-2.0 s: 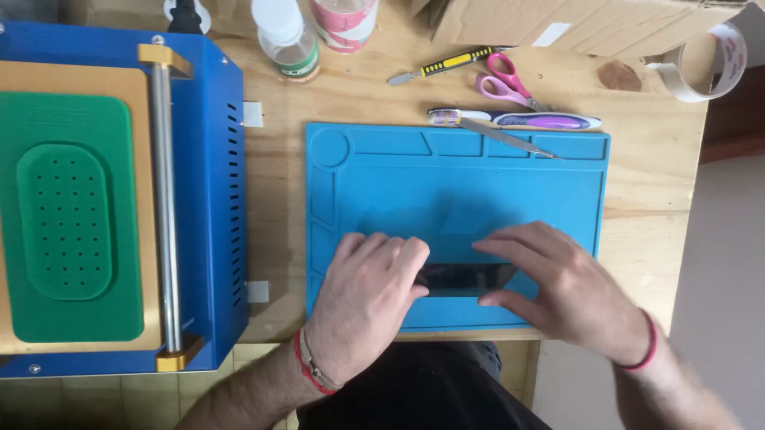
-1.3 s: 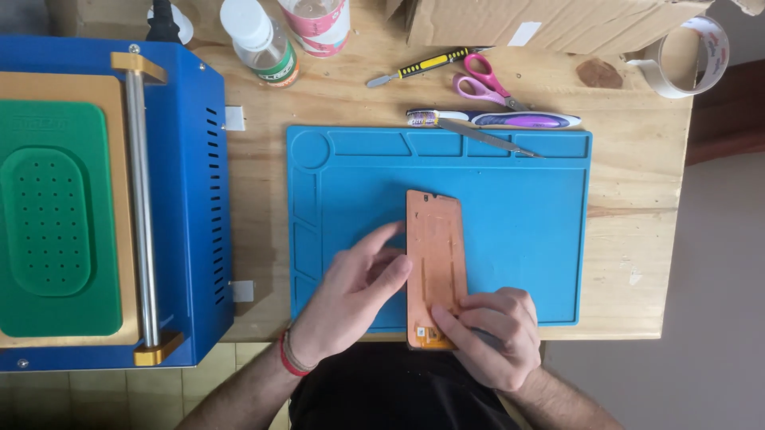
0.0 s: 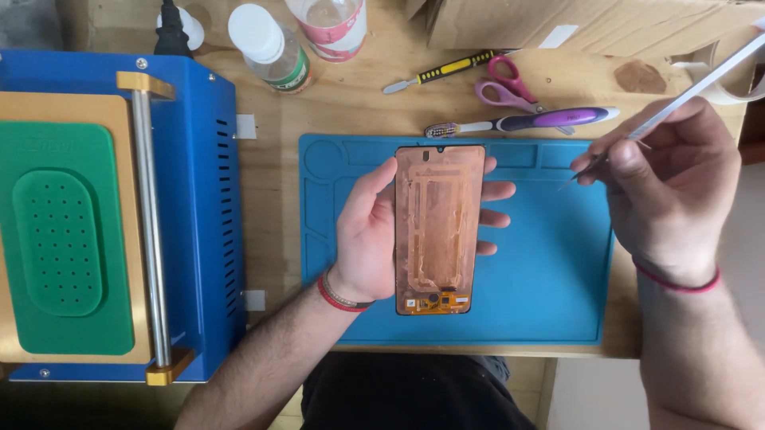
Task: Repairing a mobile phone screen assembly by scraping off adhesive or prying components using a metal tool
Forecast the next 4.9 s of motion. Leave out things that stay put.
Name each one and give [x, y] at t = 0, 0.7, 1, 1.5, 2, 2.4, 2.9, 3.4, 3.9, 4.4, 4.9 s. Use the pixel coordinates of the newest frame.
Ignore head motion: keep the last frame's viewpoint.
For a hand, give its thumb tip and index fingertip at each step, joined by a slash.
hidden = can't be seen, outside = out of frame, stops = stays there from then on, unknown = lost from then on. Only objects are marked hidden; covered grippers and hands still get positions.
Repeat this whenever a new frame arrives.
copper-backed phone screen: [438, 229] [463, 252] [470, 255] [513, 265] [516, 274] [519, 274] [489, 281] [485, 272] [471, 269] [470, 269] [458, 270]
metal scalpel: [669, 107] [650, 147] [681, 161] [680, 185] [664, 218] [659, 225] [666, 231] [664, 220] [660, 193] [662, 200] [664, 204]
left hand: [393, 160]/[489, 161] [431, 191]/[511, 211] [442, 204]/[518, 223] [494, 265]/[549, 252] [500, 272]/[543, 269] [499, 270]/[544, 273] [491, 262]/[537, 274] [473, 229]/[530, 261] [450, 216]/[514, 238] [453, 216]/[511, 240] [424, 202]/[506, 243]
right hand: [616, 145]/[633, 137] [572, 192]/[589, 168] [576, 205]/[611, 181] [610, 231]/[627, 207] [597, 265]/[599, 242] [603, 266]/[596, 252] [603, 269]/[592, 254] [587, 247]/[585, 233] [598, 214]/[614, 191] [587, 231]/[587, 216] [566, 242]/[583, 219]

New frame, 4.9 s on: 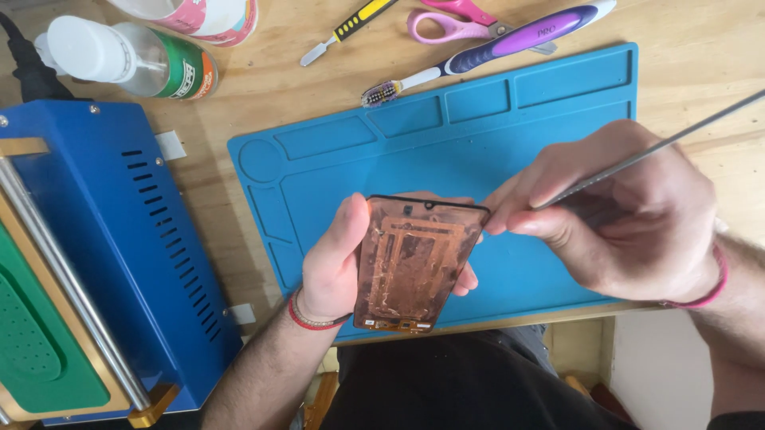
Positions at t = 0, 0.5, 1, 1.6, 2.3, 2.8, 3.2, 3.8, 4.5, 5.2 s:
copper-backed phone screen: [414, 265] [429, 258] [431, 259] [422, 259] [407, 253] [388, 242] [365, 228] [409, 191] [400, 195] [410, 201]
metal scalpel: [633, 160] [627, 104] [607, 153] [602, 154] [559, 152] [508, 220] [497, 192] [535, 115] [571, 130] [587, 138]
left hand: [354, 197]/[474, 217] [425, 206]/[438, 199] [447, 214]/[453, 207] [434, 206]/[437, 203] [404, 183]/[385, 227] [367, 172]/[328, 225] [320, 163]/[335, 168] [431, 209]/[408, 159] [428, 206]/[394, 155] [435, 213]/[403, 156]
right hand: [524, 220]/[541, 186] [528, 158]/[552, 136] [497, 199]/[492, 194] [496, 200]/[496, 188] [464, 236]/[474, 219] [458, 283]/[467, 267] [464, 285]/[464, 266] [468, 202]/[468, 180] [471, 227]/[499, 185] [469, 232]/[505, 188]

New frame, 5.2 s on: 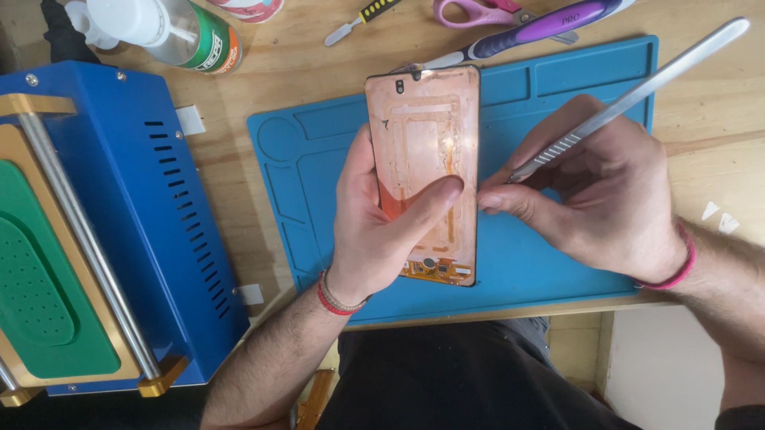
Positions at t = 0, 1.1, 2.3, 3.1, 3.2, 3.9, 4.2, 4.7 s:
copper-backed phone screen: [429, 174] [439, 186] [405, 171] [378, 136] [368, 129] [417, 154] [420, 155] [412, 156]
metal scalpel: [610, 115] [629, 116] [574, 188] [562, 199] [604, 144] [638, 152] [641, 149] [605, 180]
left hand: [455, 185]/[423, 131] [464, 196]/[439, 134] [430, 172]/[402, 125] [446, 180]/[435, 196] [435, 183]/[423, 177] [464, 220]/[455, 178] [466, 222]/[451, 178] [460, 218]/[443, 179]
right hand: [486, 209]/[524, 165] [500, 179]/[512, 174] [470, 259]/[485, 234] [472, 252]/[473, 236] [499, 218]/[499, 192] [513, 228]/[538, 198] [514, 225]/[542, 197] [494, 252]/[505, 226]

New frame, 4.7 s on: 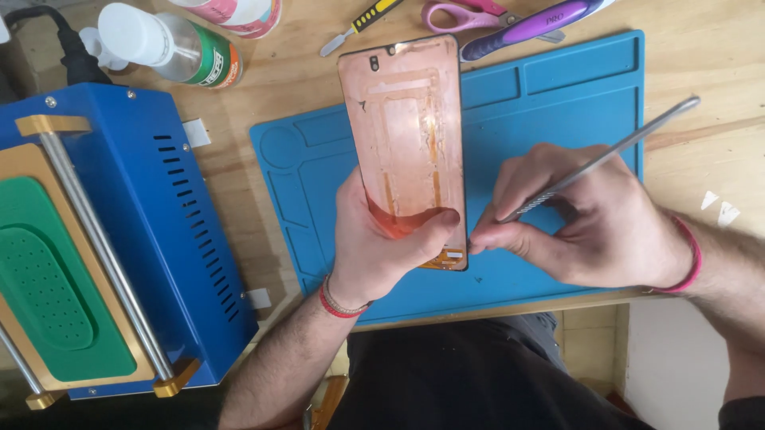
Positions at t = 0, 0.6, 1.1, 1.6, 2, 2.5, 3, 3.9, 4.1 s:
copper-backed phone screen: [406, 156] [402, 154] [384, 148] [375, 138] [378, 141] [354, 144] [383, 140] [329, 119] [301, 126]
metal scalpel: [586, 170] [551, 173] [461, 228] [461, 228] hidden hidden hidden [430, 226] [482, 200]
left hand: [455, 214]/[437, 178] [448, 214]/[433, 176] [446, 212]/[408, 171] [434, 199]/[399, 157] [440, 203]/[408, 163] [432, 199]/[382, 159] [445, 200]/[401, 157] [357, 172]/[345, 134] [346, 210]/[315, 133]
right hand: [487, 245]/[497, 220] [474, 243]/[484, 228] [467, 208]/[470, 204] [484, 201]/[490, 206] [465, 242]/[454, 235] [465, 228]/[452, 230] [463, 224]/[470, 237] [468, 211]/[454, 210] [501, 190]/[485, 193]

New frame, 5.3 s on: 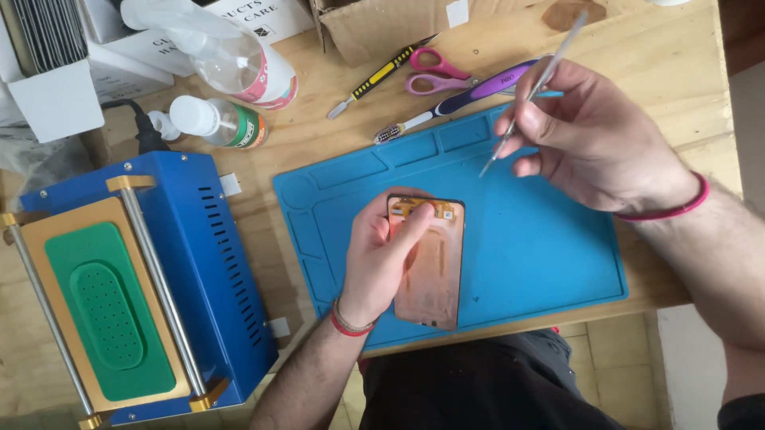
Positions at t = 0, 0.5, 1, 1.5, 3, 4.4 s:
metal scalpel: [533, 93] [528, 125] [529, 126] [533, 125] [510, 134] [535, 123]
left hand: [429, 208]/[436, 204] [450, 222]/[438, 220] [449, 220]/[435, 216] [450, 222]/[436, 218] [437, 211]/[428, 207] [437, 211]/[426, 207]
right hand: [523, 115]/[520, 109] [478, 190]/[479, 172] [483, 187]/[482, 172] [485, 187]/[486, 173] [463, 194]/[467, 187] [478, 182]/[481, 168]

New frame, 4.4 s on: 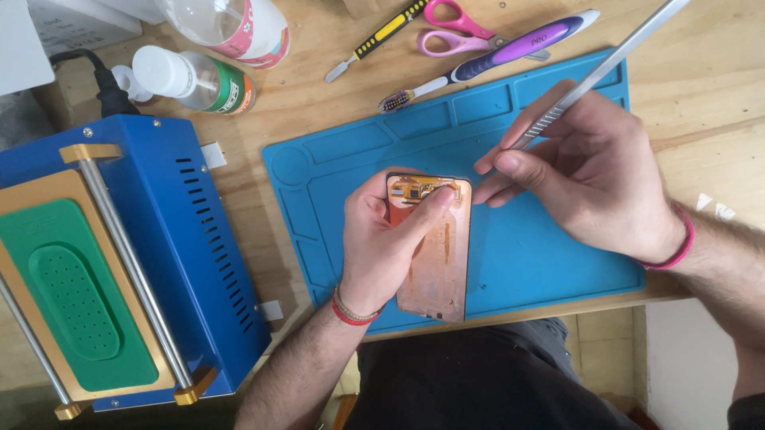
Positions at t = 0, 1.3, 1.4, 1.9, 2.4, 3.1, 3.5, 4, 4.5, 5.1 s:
metal scalpel: [576, 94] [573, 96] [560, 110] [553, 95] [522, 131] [530, 130] [524, 132] [525, 150] [511, 158] [505, 186]
left hand: [449, 193]/[436, 188] [448, 193]/[435, 188] [448, 194]/[435, 190] [451, 197]/[439, 190] [449, 198]/[438, 193] [450, 198]/[439, 191] [446, 196]/[433, 189] [445, 194]/[432, 188] [444, 194]/[430, 186] [433, 188]/[421, 183]
right hand: [501, 163]/[505, 146] [493, 174]/[504, 159] [485, 185]/[493, 166] [493, 177]/[502, 160] [480, 211]/[480, 197] [481, 209]/[481, 195] [479, 209]/[480, 192] [471, 222]/[482, 215] [470, 228]/[482, 218] [463, 250]/[474, 242]

